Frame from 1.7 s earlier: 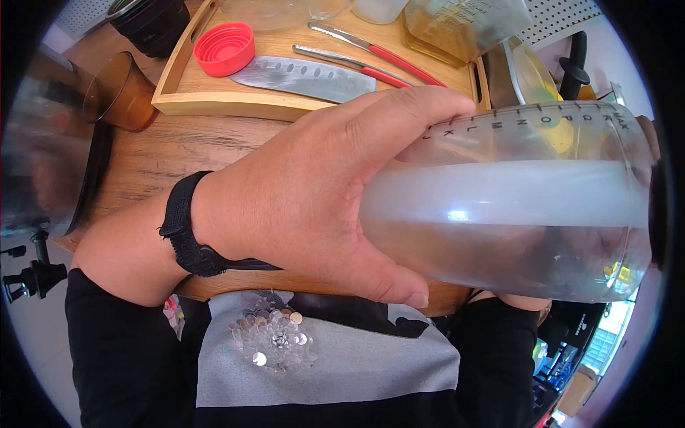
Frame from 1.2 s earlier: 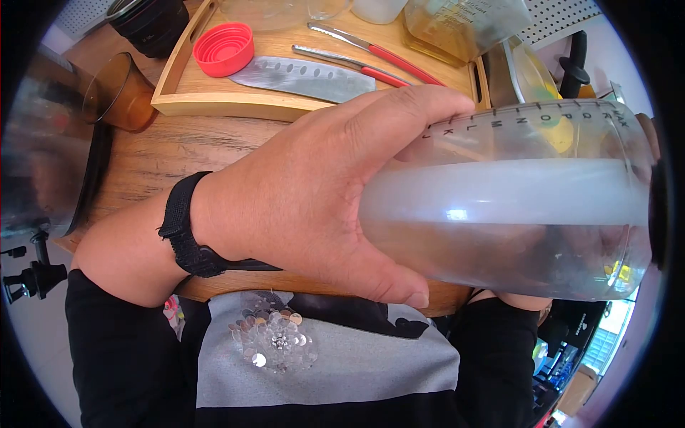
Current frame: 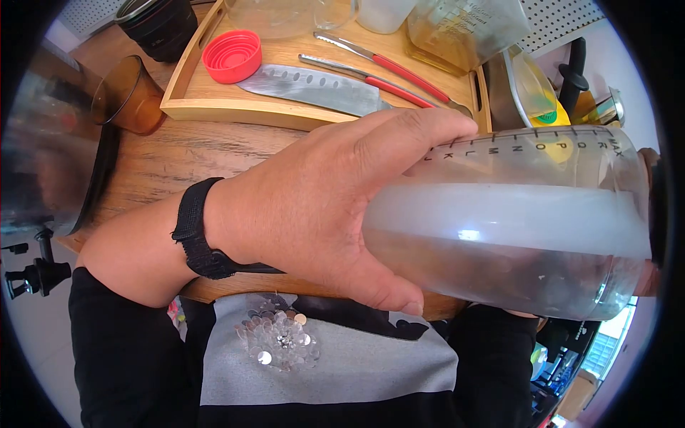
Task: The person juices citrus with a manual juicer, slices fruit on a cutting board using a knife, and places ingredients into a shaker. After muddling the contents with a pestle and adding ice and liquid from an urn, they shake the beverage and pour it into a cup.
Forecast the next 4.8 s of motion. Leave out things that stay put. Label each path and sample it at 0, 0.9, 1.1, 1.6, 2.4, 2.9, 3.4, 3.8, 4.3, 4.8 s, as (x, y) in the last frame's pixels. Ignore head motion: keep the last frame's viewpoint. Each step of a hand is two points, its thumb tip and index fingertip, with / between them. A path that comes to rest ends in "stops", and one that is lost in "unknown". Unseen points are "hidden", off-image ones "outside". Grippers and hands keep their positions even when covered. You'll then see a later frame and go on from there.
clear plastic shaker cup: (487, 219) (488, 221) (489, 221) (489, 221) (490, 222) (486, 221) (486, 218) (486, 215) (482, 206) hidden
frosted white plastic muddler: (535, 217) (535, 226) (535, 223) (535, 223) (537, 223) (534, 222) (533, 221) (532, 215) (528, 204) (529, 197)

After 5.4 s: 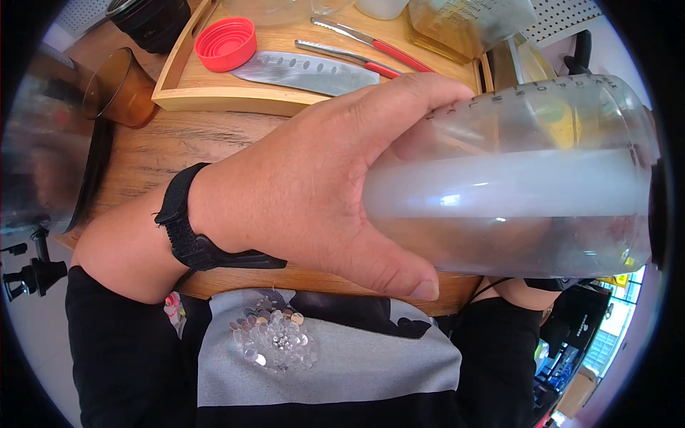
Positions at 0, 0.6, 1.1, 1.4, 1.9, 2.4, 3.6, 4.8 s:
clear plastic shaker cup: hidden (488, 184) (481, 178) (485, 180) (485, 181) (446, 198) (494, 223) (499, 234)
frosted white plastic muddler: (536, 184) (536, 181) (530, 173) (531, 174) (530, 174) (499, 197) (539, 221) (543, 233)

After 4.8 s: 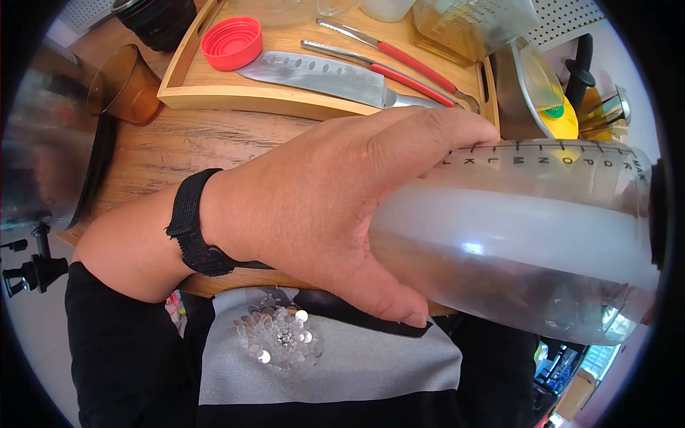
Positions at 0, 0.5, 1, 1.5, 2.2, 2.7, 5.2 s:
clear plastic shaker cup: (500, 233) (497, 233) (493, 253) (495, 268) (499, 251) (499, 246) (503, 234)
frosted white plastic muddler: (543, 234) (541, 237) (535, 246) (541, 241) (543, 255) (543, 258) hidden
left hand: (406, 291)/(485, 132) (405, 290)/(484, 133) (385, 319)/(490, 144) (382, 308)/(498, 154) (388, 308)/(486, 136) (389, 309)/(487, 132) (395, 296)/(487, 122)

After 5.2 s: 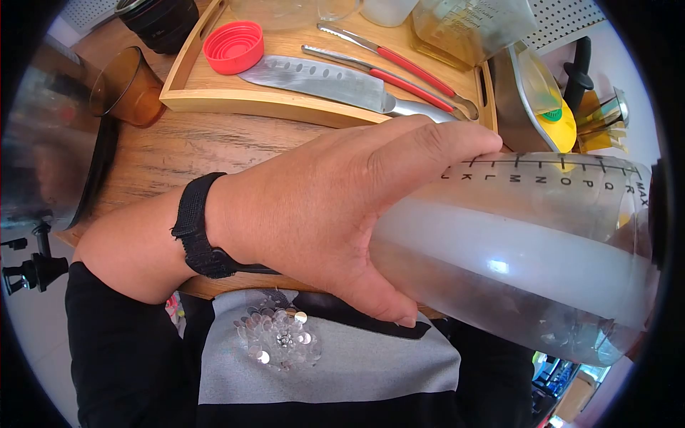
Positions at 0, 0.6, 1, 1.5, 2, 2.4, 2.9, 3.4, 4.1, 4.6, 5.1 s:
clear plastic shaker cup: (502, 245) (500, 240) (501, 237) (501, 233) (495, 217) (491, 206) (494, 198) (497, 199) (491, 199) (478, 204) (475, 204)
frosted white plastic muddler: hidden (540, 250) (541, 245) (540, 242) (537, 221) (535, 200) (535, 191) (536, 191) (534, 191) (523, 200) (524, 212)
left hand: (397, 303)/(490, 137) (392, 309)/(492, 132) (390, 311)/(491, 130) (399, 297)/(490, 127) (399, 289)/(486, 126) (406, 283)/(474, 114) (409, 288)/(468, 106) (401, 297)/(467, 110) (401, 299)/(459, 108) (402, 310)/(448, 133) (420, 301)/(440, 137)

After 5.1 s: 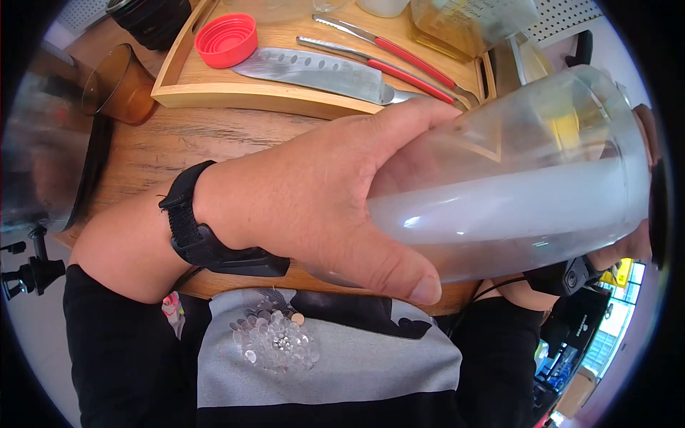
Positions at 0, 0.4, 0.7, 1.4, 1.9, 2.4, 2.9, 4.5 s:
clear plastic shaker cup: (479, 193) (485, 201) (500, 227) (492, 248) (497, 256) (484, 250) hidden (506, 236)
frosted white plastic muddler: (529, 203) (530, 214) (540, 225) (540, 242) (541, 250) (534, 251) (547, 236) (547, 236)
left hand: (422, 297)/(441, 123) (389, 308)/(458, 108) (381, 310)/(489, 120) (387, 311)/(489, 135) (390, 319)/(493, 144) (378, 315)/(480, 133) unknown

